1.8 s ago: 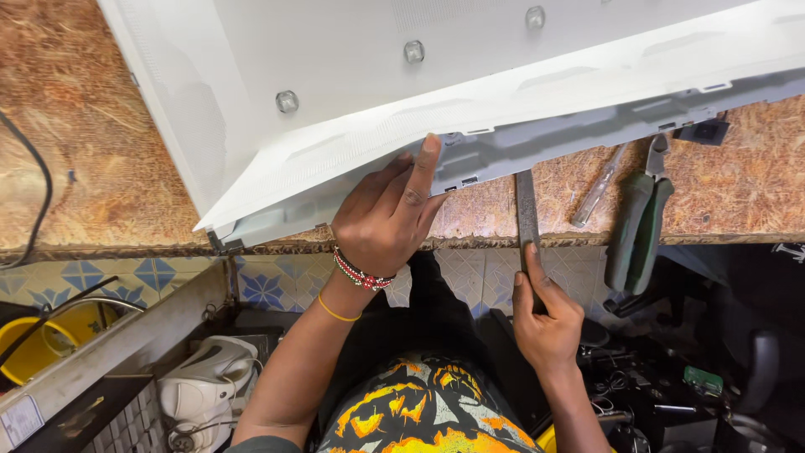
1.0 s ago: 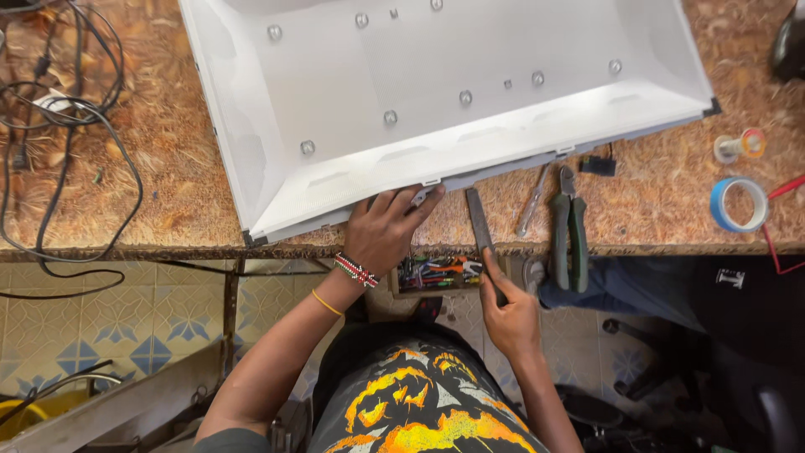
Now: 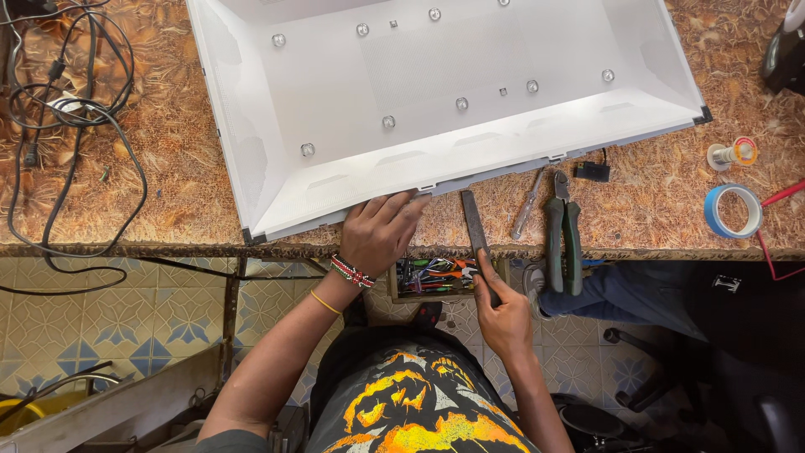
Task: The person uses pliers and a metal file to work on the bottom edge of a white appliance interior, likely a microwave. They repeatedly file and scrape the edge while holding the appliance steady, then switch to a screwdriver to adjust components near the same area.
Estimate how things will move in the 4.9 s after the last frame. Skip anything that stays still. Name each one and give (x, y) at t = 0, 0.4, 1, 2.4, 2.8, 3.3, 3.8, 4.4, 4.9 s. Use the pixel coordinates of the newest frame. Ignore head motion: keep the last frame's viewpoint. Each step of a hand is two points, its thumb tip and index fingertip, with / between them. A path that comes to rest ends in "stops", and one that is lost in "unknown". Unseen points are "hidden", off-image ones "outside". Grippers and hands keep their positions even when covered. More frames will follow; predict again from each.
flat metal file: (481, 249) (480, 248) (480, 252) (449, 240) (491, 261) (484, 256) (432, 247) (435, 243) (447, 237)
white backlight panel with reflector sheet: (438, 88) (437, 88) (444, 109) (414, 109) (419, 100) (431, 122) (425, 129) (411, 141) (409, 150)
left hand: (419, 216)/(429, 196) (421, 216)/(429, 196) (418, 211)/(414, 191) (411, 194)/(425, 168) (405, 203)/(432, 193) (407, 207)/(401, 194) (403, 209)/(391, 199) (406, 210)/(391, 202) (398, 210)/(392, 196)
right hand: (480, 282)/(480, 253) (479, 280)/(479, 249) (478, 282)/(479, 253) (451, 282)/(449, 253) (491, 296)/(495, 266) (481, 291)/(482, 259) (437, 282)/(429, 253) (428, 275)/(427, 238) (443, 264)/(439, 236)

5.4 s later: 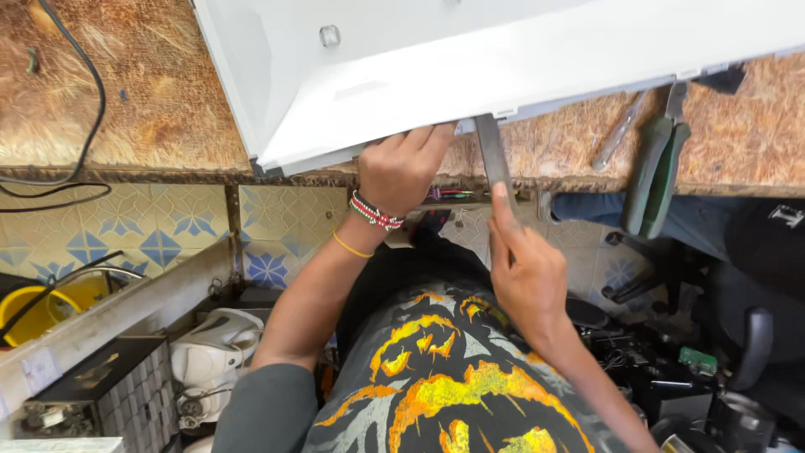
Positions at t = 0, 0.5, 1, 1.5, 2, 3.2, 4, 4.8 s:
flat metal file: (499, 182) (494, 184) (502, 144) (500, 185) (537, 210) (505, 172) stops
clear-handled screwdriver: (618, 131) (618, 131) (618, 131) (618, 131) (618, 131) (559, 125) (531, 111) (519, 110)
white backlight panel with reflector sheet: (478, 31) (477, 30) (523, 5) outside outside outside outside outside
left hand: (448, 124)/(448, 122) (450, 127)/(448, 121) (472, 134)/(468, 117) (467, 138)/(452, 122) (469, 135)/(455, 115) (470, 139)/(450, 114) stops
right hand: (489, 228)/(487, 194) (491, 237)/(487, 199) (511, 193)/(509, 153) (498, 237)/(510, 191) (524, 247)/(549, 206) (538, 122)/(540, 124) (518, 117)/(541, 135) (503, 117)/(551, 135)

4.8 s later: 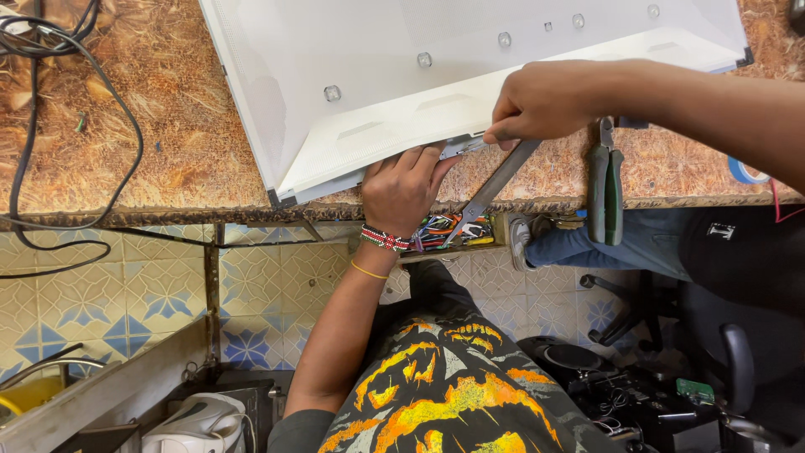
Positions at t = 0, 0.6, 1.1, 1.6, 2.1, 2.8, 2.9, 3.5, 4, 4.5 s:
clear-handled screwdriver: (498, 135) (493, 126) (485, 136) (491, 142) (498, 148) (486, 139) (487, 137) (472, 149) (481, 143) (471, 156)
right hand: (487, 140)/(526, 150) (483, 143)/(527, 127) (476, 141)/(517, 148) (482, 139)/(495, 151) (502, 143)/(525, 158) (479, 144)/(514, 147) (479, 141)/(526, 139) (470, 157)/(511, 145) (472, 149)/(515, 144) (490, 165)/(506, 176)

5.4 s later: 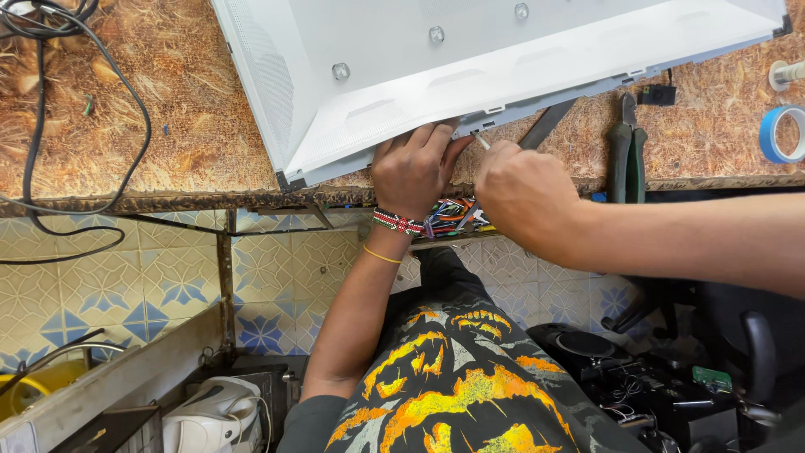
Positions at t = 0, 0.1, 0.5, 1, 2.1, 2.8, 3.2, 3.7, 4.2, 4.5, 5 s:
flat metal file: (538, 133) (538, 133) (538, 133) (539, 152) (507, 205) (495, 180) (504, 186) (525, 188) (489, 186) (515, 209) (498, 184)
clear-handled screwdriver: (487, 146) (486, 140) (596, 181) (585, 136) stops
white backlight panel with reflector sheet: (487, 29) (490, 30) (485, 3) outside (498, 26) (495, 34) (487, 43) (487, 48) (481, 50) (484, 54) (486, 47)
left hand: (468, 136)/(450, 125) (470, 137)/(450, 130) (467, 140)/(447, 132) (471, 135)/(457, 116) (469, 139)/(449, 127) (466, 137)/(449, 128) (471, 141)/(454, 89) (471, 140)/(458, 106) (469, 140)/(461, 101) (464, 140)/(458, 122) (468, 133)/(466, 88)
right hand: (504, 174)/(508, 170) (506, 159)/(517, 163) (593, 194)/(588, 168) (496, 183)/(519, 192) (510, 251)/(508, 211) (483, 218)/(481, 175) (503, 226)/(506, 188) (519, 237)/(528, 199) (485, 237)/(493, 203) (513, 255)/(517, 223) (495, 230)/(500, 194)

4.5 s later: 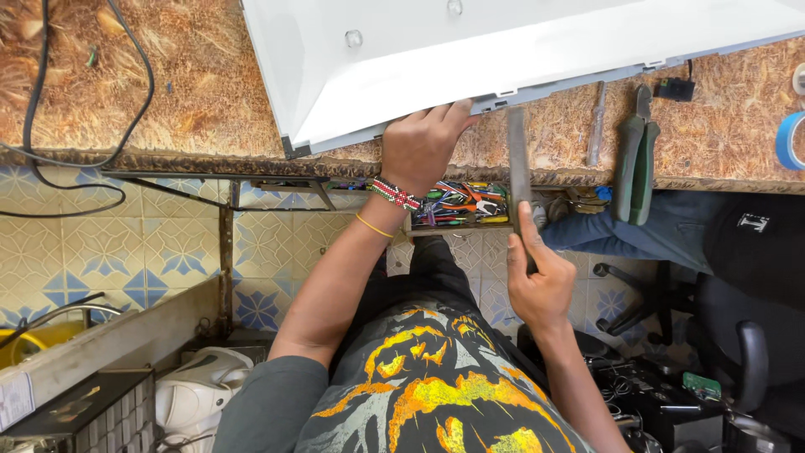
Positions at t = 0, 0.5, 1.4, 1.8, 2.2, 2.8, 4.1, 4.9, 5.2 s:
flat metal file: (521, 189) (505, 162) (527, 175) (516, 152) (514, 151) (510, 144) (506, 167) (551, 208) (533, 163)
white backlight panel with reflector sheet: (501, 28) (504, 21) (505, 25) (502, 25) (498, 23) (487, 27) (491, 22) outside outside
left hand: (474, 118)/(469, 99) (479, 112)/(480, 62) (483, 116)/(482, 72) (485, 119)/(478, 73) (488, 116)/(476, 71) (486, 119)/(480, 76) (486, 122)/(480, 78) (476, 116)/(498, 108) (486, 118)/(492, 100)
right hand: (515, 239)/(522, 206) (499, 212)/(507, 175) (519, 227)/(529, 191) (507, 192)/(518, 154) (503, 191)/(514, 151) (498, 179)/(509, 141) (501, 219)/(509, 180) (541, 246)/(557, 209) (513, 195)/(553, 151)

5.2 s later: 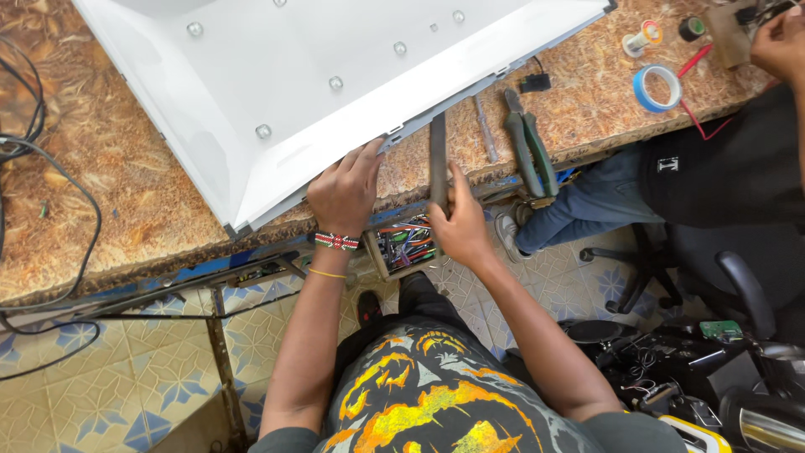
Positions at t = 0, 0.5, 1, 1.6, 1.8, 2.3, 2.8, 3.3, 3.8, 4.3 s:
clear-handled screwdriver: (485, 130) (484, 120) (413, 130) (398, 129) (395, 132) (397, 132) (388, 128) (377, 133) (375, 131) hidden
white backlight panel with reflector sheet: (340, 60) (346, 60) (357, 58) (352, 53) (353, 54) (354, 53) (348, 51) (349, 49) (348, 48) (357, 52)
left hand: (382, 154)/(382, 140) (385, 155)/(376, 141) (383, 157)/(371, 146) (381, 155)/(370, 145) (381, 155)/(369, 148) (381, 155)/(369, 147) (381, 154)/(368, 142) (382, 154)/(370, 149) stops
right hand: (431, 207)/(451, 162) (479, 137)/(496, 126) (405, 135)/(408, 135) (409, 126)/(412, 123) (406, 121)/(413, 126) (397, 137)/(419, 126) (390, 133)/(399, 132) (383, 141)/(401, 123) (380, 126)/(392, 128) (379, 168)/(396, 172)

